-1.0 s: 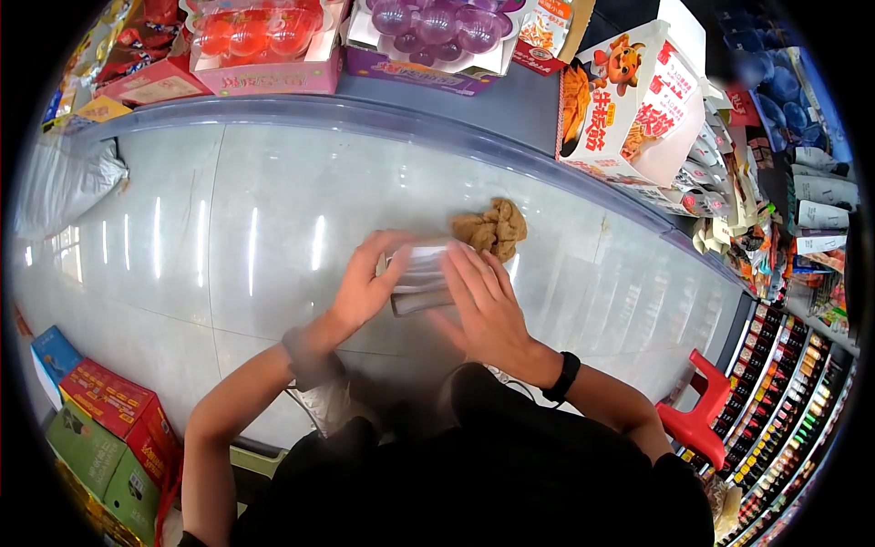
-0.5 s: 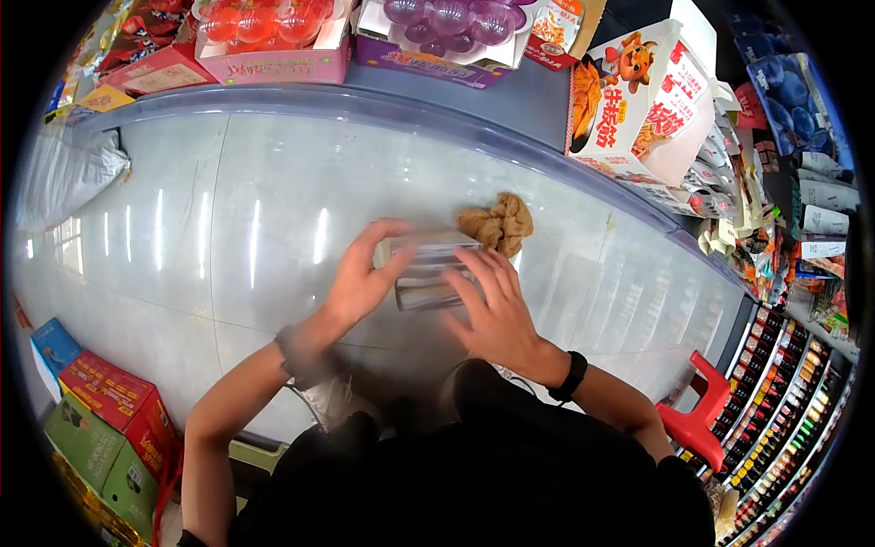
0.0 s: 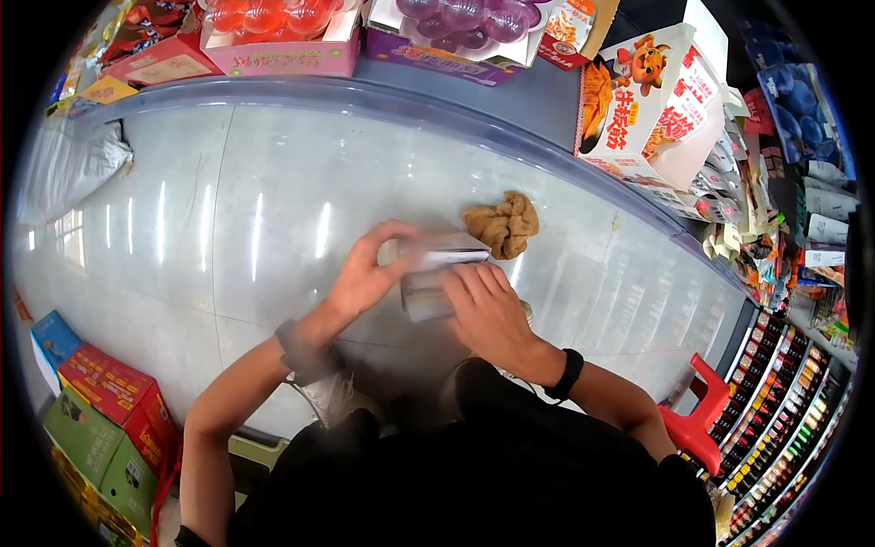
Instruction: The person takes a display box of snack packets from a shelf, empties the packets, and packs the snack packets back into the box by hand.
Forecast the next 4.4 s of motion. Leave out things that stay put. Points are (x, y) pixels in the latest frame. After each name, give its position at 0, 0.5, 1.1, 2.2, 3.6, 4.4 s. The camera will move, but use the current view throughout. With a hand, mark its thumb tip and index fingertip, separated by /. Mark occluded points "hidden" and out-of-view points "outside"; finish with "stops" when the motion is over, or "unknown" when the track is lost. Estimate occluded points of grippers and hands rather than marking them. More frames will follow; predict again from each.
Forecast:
white and orange snack display box: (437, 249) (436, 259) (440, 261) (436, 282) (444, 306) (442, 323)
stack of silvery snack packets: (432, 293) (432, 306) (433, 319) (439, 352) (444, 376) (441, 389)
left hand: (416, 250)/(417, 238) (421, 272)/(420, 250) (427, 343)/(431, 291) (477, 301)/(473, 316) (476, 331)/(475, 328) (470, 332)/(472, 344)
right hand: (456, 317)/(444, 281) (458, 313)/(448, 296) (455, 322)/(436, 296) (455, 352)/(439, 340) (462, 374)/(463, 371) (464, 381)/(458, 376)

